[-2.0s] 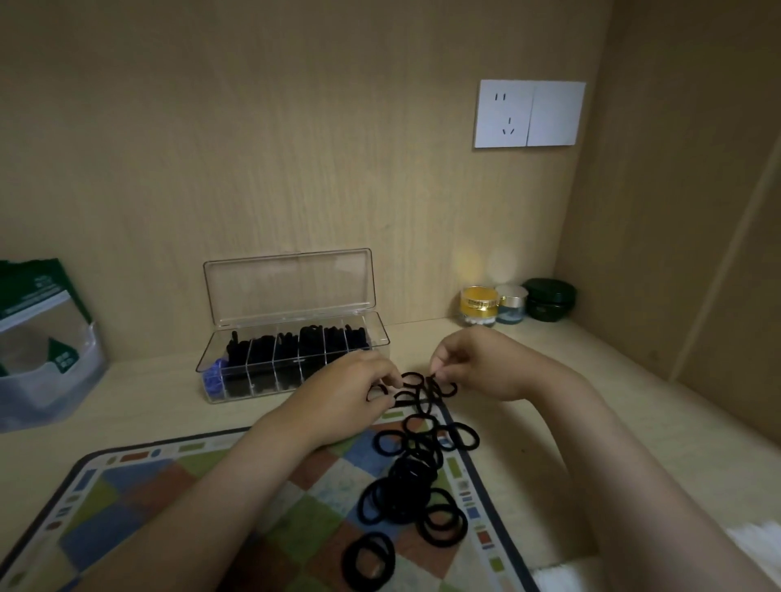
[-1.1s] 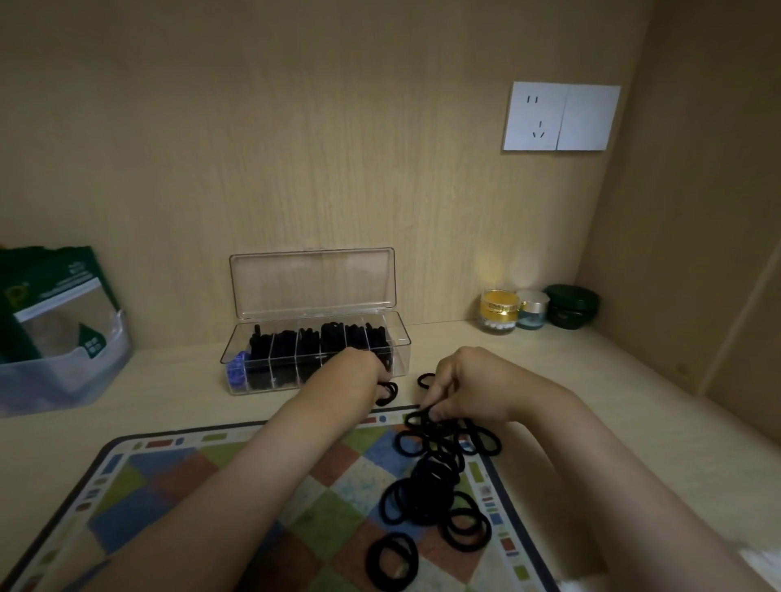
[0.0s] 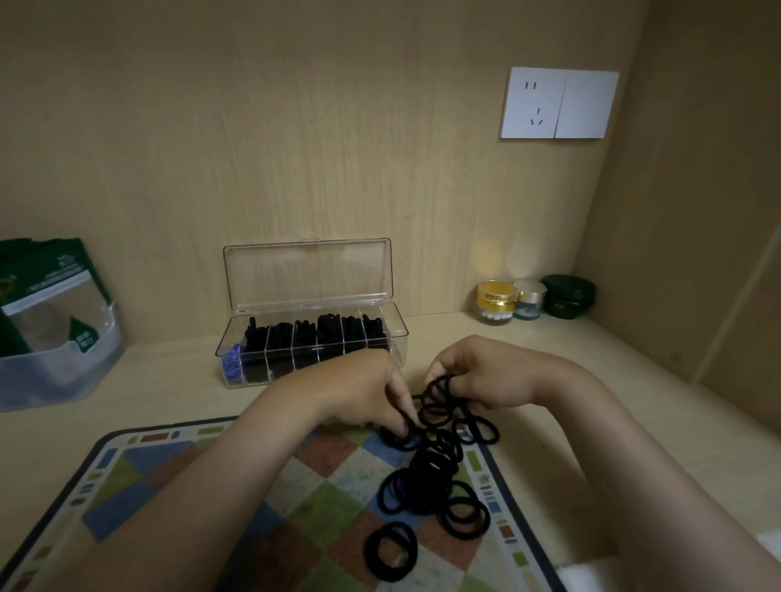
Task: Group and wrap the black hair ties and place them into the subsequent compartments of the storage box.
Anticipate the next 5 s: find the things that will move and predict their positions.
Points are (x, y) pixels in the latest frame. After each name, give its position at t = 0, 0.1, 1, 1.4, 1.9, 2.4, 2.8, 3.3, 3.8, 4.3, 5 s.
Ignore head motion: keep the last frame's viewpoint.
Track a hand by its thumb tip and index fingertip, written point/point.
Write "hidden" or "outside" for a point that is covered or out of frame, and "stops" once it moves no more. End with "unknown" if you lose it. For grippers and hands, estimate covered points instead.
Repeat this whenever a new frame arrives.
bunch of black hair ties: (427, 410) (429, 412) (413, 375) (403, 380) (406, 385) (408, 388) (384, 386) (385, 388) (373, 375) (375, 383) (374, 398)
left hand: (411, 427)/(423, 422) (406, 425)/(419, 424) (411, 351)/(421, 365) (404, 373)/(419, 374) (403, 378)/(419, 363) (406, 376)/(423, 366) (379, 375)/(400, 359) (371, 373)/(381, 350) (366, 357)/(379, 353) (373, 371)/(382, 356) (372, 390)/(374, 365)
right hand: (448, 389)/(430, 398) (446, 399)/(426, 404) (416, 369)/(413, 368) (408, 376)/(407, 368) (455, 424)/(448, 421) (489, 432)/(474, 425) (447, 429)/(420, 418) (403, 383)/(385, 387) (381, 367)/(374, 365) (377, 377)/(375, 360) (397, 432)/(450, 437)

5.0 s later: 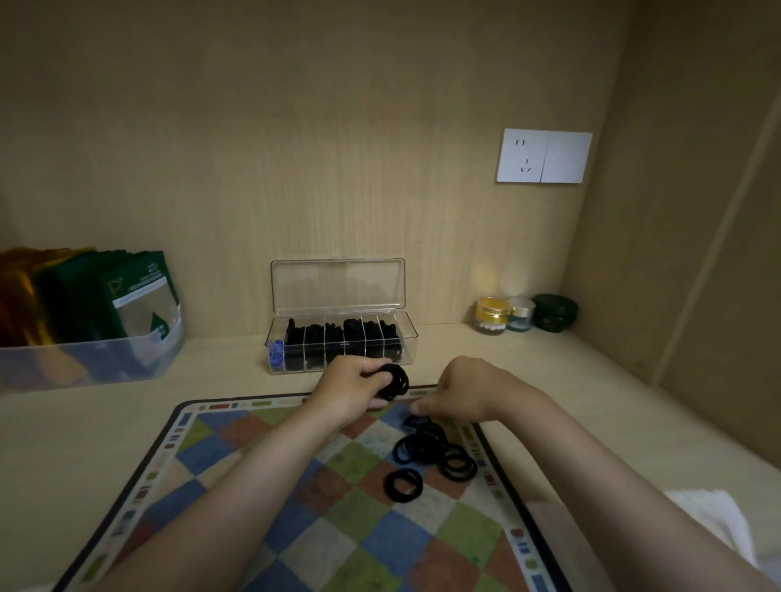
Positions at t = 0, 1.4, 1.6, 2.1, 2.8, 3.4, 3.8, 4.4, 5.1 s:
bunch of black hair ties: (390, 382) (401, 329) (404, 311) (397, 322) (400, 333) (402, 336) (404, 345) (404, 345) hidden
bunch of black hair ties: (427, 453) (427, 453) (427, 453) (427, 453) (427, 453) (427, 453) (427, 453) (432, 450) (423, 394)
left hand: (389, 375)/(391, 358) (397, 326)/(401, 314) (400, 309)/(406, 297) (384, 322)/(387, 306) (390, 326)/(397, 309) (400, 335)/(395, 307) (408, 328)/(405, 301) (407, 452)/(419, 426) (390, 403)/(391, 407)
right hand: (408, 407)/(449, 413) (401, 321)/(401, 331) (402, 305)/(402, 313) (396, 317)/(402, 320) (413, 328)/(417, 334) (405, 318)/(402, 325) (420, 326)/(407, 321) (458, 462)/(425, 424) (421, 390)/(412, 387)

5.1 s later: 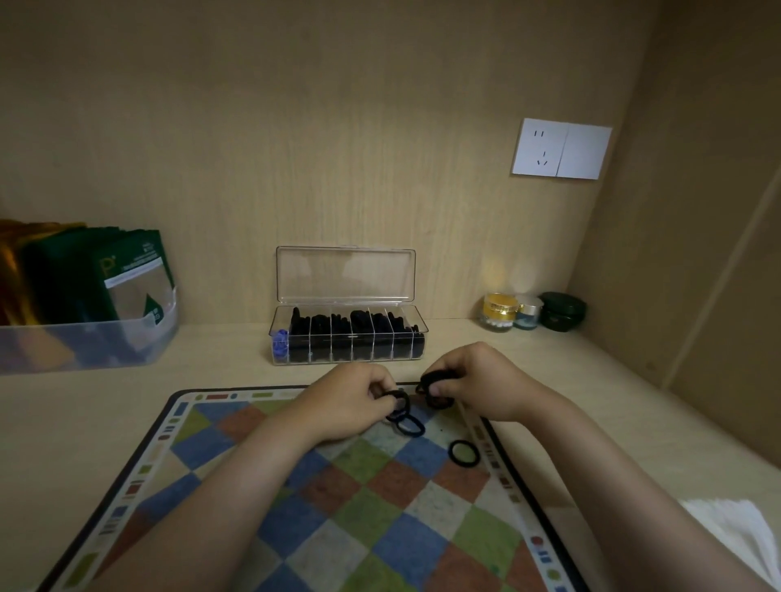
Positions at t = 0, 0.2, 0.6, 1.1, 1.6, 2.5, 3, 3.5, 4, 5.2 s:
bunch of black hair ties: (432, 391) (449, 388) (461, 441) (414, 359) (397, 356) (396, 356) (395, 348) (425, 301) (409, 309) (405, 323)
left hand: (399, 398)/(400, 403) (405, 389)/(404, 396) (412, 423)/(421, 417) (402, 360)/(411, 357) (391, 352)/(400, 349) (384, 335)/(400, 341) (387, 341)/(398, 334) (394, 287)/(404, 293) (407, 306)/(408, 287) (400, 315)/(396, 293)
right hand: (431, 386)/(422, 382) (449, 383)/(436, 386) (465, 453)/(451, 433) (411, 357)/(408, 361) (386, 353)/(389, 354) (391, 352)/(388, 345) (388, 342)/(385, 338) (422, 298)/(425, 302) (409, 304)/(412, 313) (419, 309)/(402, 309)

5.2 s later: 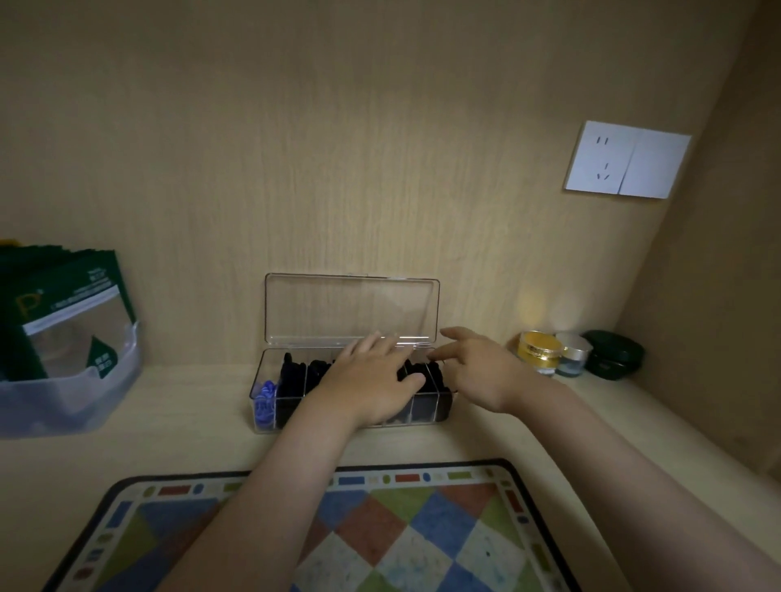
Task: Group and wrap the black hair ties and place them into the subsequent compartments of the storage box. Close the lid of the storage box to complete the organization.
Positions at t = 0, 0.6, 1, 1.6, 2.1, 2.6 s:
clear plastic storage box with hinged lid: (353, 391) (353, 391) (358, 387) (358, 391) (360, 391) (337, 373)
left hand: (423, 368)/(417, 335) (348, 309)/(354, 288) (278, 292)/(247, 270) (265, 390)/(281, 357) (286, 405)/(286, 350) (274, 374)/(266, 336)
right hand: (448, 360)/(424, 356) (460, 324)/(445, 299) (436, 302)/(447, 260) (442, 386)/(431, 359) (442, 400)/(428, 349) (398, 399)/(398, 338)

